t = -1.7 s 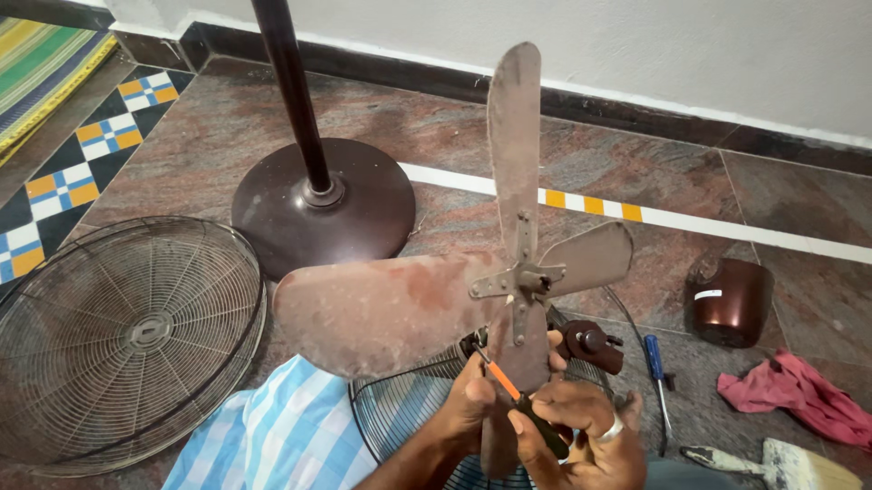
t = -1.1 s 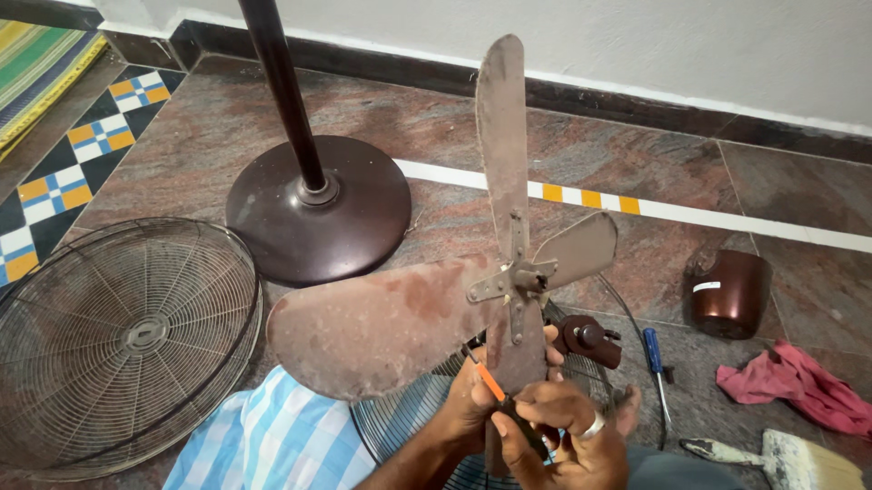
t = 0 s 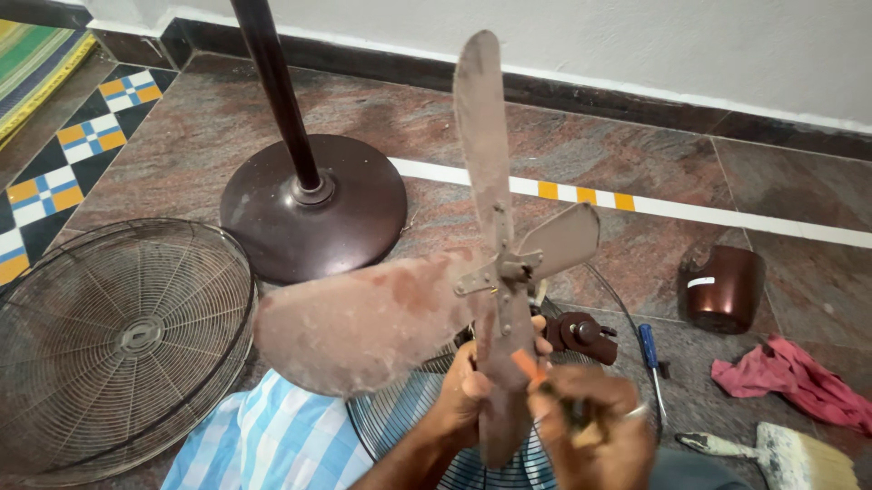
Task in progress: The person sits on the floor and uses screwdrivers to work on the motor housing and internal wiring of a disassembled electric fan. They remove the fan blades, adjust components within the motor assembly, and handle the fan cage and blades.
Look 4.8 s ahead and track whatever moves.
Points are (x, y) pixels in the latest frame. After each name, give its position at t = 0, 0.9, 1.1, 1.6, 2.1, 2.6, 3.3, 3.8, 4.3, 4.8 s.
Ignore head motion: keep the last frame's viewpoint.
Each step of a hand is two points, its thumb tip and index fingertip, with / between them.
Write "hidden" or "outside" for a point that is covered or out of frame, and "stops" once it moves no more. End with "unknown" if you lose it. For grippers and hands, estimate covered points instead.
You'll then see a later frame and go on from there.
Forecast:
brown four-blade fan rotor: (504, 271) (378, 216) (370, 214) (355, 223) (339, 221) (352, 210) (329, 194) (156, 310) (136, 338) (133, 347)
orange and black screwdriver: (545, 384) (585, 315) (592, 312) (558, 304) (751, 379) hidden hidden hidden hidden hidden
fan motor with attached wire cage: (461, 365) (490, 337) (484, 330) (482, 329) (487, 320) (487, 320) (490, 338) (479, 357) stops
left hand: (471, 380)/(536, 326) (357, 308)/(444, 267) (350, 305)/(437, 269) (329, 310)/(413, 255) (325, 297)/(376, 237) (342, 285)/(380, 225) (283, 292)/(375, 244) (94, 397)/(172, 331) (75, 411)/(133, 354) (101, 457)/(195, 384)
right hand: (544, 399)/(569, 380) (567, 327)/(574, 314) (567, 330)/(581, 308) (538, 342)/(552, 299) (738, 376)/(740, 372) outside (597, 330)/(603, 307) (607, 359)/(610, 339) (597, 369)/(595, 351) (592, 370)/(589, 353)

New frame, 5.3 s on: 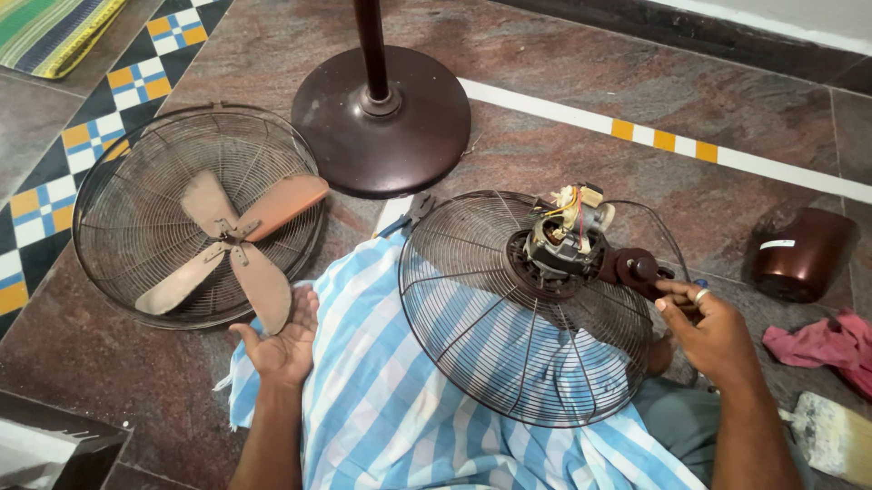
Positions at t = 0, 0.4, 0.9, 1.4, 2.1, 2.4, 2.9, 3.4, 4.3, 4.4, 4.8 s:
fan motor with attached wire cage: (545, 275) (552, 269) (560, 261) (557, 247) (575, 215) (580, 202) stops
left hand: (224, 325)/(294, 290) (223, 350)/(260, 361) (431, 168)/(437, 181) (460, 202)/(432, 184) (470, 183)/(456, 184) (471, 180)/(466, 183) (480, 187)/(469, 181) (487, 202)/(468, 183) (483, 215)/(467, 185) (483, 215)/(467, 185) (487, 209)/(471, 180)
right hand: (662, 306)/(661, 289) (666, 305)/(667, 287) (674, 284)/(680, 265) (637, 269)/(667, 218) (646, 239)/(664, 199) (647, 228)/(669, 191) (649, 223)/(672, 186) (645, 229)/(676, 195) (809, 382)/(818, 383) (842, 385)/(861, 385) (809, 470)/(822, 484)

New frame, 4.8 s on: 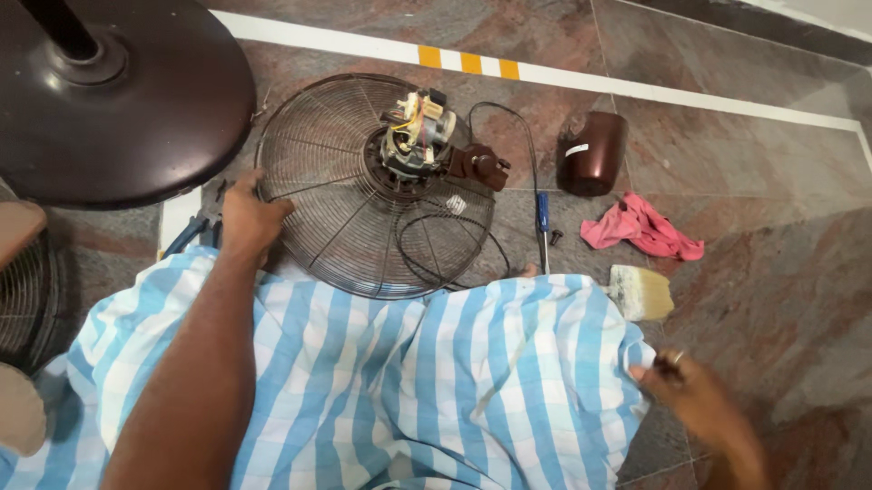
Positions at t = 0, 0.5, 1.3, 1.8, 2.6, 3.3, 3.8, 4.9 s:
right hand: (638, 364)/(646, 368) (756, 390)/(772, 397) (541, 300)/(546, 286) (553, 275)/(555, 257) (561, 292)/(573, 233) (552, 293)/(561, 240) (536, 297)/(541, 292) (549, 216)/(546, 211)

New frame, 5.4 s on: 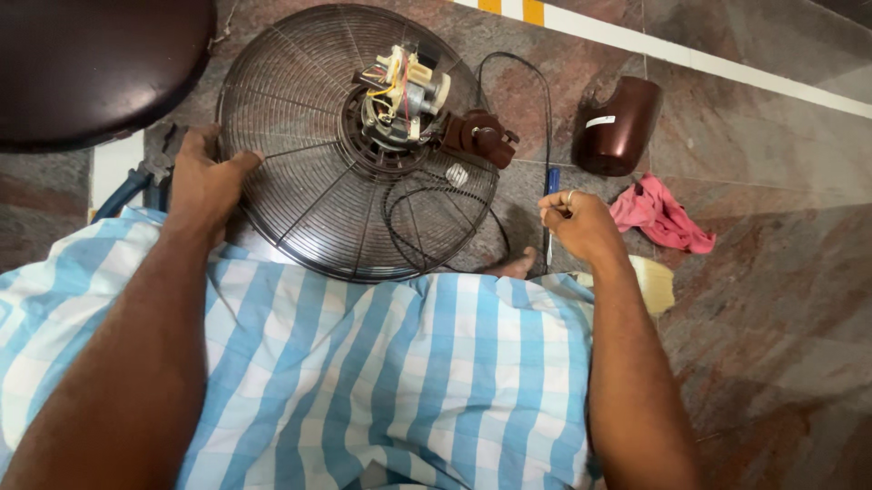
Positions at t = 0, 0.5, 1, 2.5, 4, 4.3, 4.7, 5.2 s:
fan motor with attached wire cage: (384, 132) (387, 130) (387, 130) (400, 146) (395, 128) (387, 128) (390, 133) (385, 141)
blue-handled screwdriver: (552, 204) (552, 204) (552, 204) (552, 204) (552, 204) (552, 204) (565, 205) (727, 127)
left hand: (256, 153)/(219, 130) (254, 146)/(224, 131) (258, 144)/(229, 126) (359, 174)/(341, 153) (382, 219)/(356, 171) (376, 220)/(349, 168) (378, 223)/(362, 176) (377, 233)/(359, 190)
right hand: (546, 214)/(544, 209) (541, 217)/(539, 208) (511, 233)/(511, 208) (512, 187)/(514, 166) (699, 205)/(707, 190) (603, 264)/(602, 260) (553, 200)/(578, 189) (682, 124)/(705, 122)

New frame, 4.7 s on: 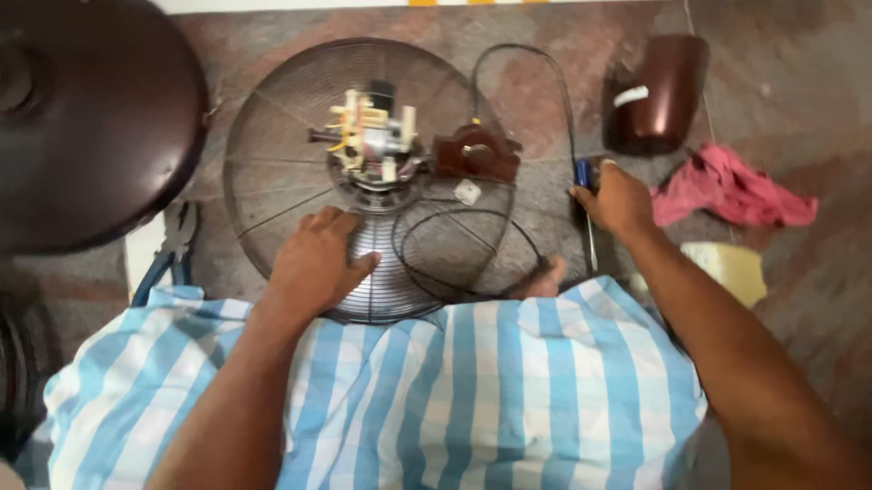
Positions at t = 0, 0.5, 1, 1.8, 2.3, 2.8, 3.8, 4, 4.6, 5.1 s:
fan motor with attached wire cage: (373, 169) (374, 176) (352, 174) (332, 176) (334, 176) (332, 179) (332, 183) stops
blue-handled screwdriver: (587, 195) (742, 82) (392, 186) (340, 142) (331, 148) (319, 150) (308, 159) (305, 160) (302, 160) (314, 161)
left hand: (376, 258)/(355, 215) (379, 267)/(356, 228) (389, 250)/(381, 242) (388, 244)/(384, 245) (392, 246)/(387, 246) (394, 245)/(387, 246) (396, 250)/(388, 244) stops
right hand: (574, 191)/(602, 174) (694, 87)/(724, 78) (458, 194)/(500, 149) (428, 139)/(463, 79) (415, 147)/(449, 78) (406, 148)/(438, 82) (398, 154)/(424, 85) (397, 156)/(422, 90) (391, 151)/(405, 104) (403, 153)/(417, 104)

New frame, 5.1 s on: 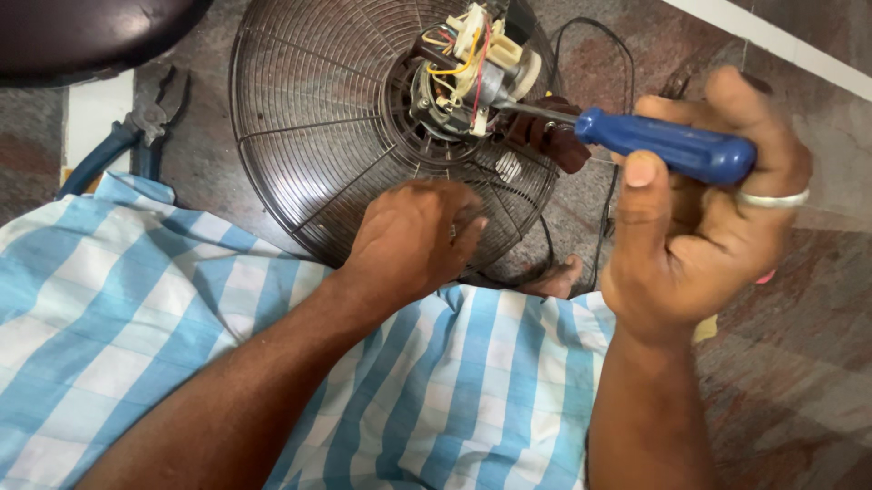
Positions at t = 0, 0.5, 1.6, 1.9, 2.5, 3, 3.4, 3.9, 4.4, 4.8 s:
fan motor with attached wire cage: (428, 109) (422, 84) stops
blue-handled screwdriver: (599, 128) (577, 132) (582, 151) (581, 145) (559, 140) (561, 140) (567, 112) (616, 149) (610, 191) (612, 151)
left hand: (484, 224)/(472, 208) (505, 232)/(524, 146) (501, 238)/(537, 149) (507, 232)/(535, 156) (520, 230)/(531, 152) (524, 229)/(536, 157) (509, 240)/(544, 158) (507, 236)/(523, 174) (561, 124)/(575, 127) (551, 114)/(569, 107)
right hand: (634, 145)/(712, 98) (611, 159)/(693, 97) (630, 170)/(679, 149) (616, 191)/(666, 148) (582, 185)/(625, 145) (580, 187)/(615, 160) (596, 150)/(651, 95) (674, 184)/(699, 159) (604, 233)/(618, 196) (628, 187)/(654, 164)

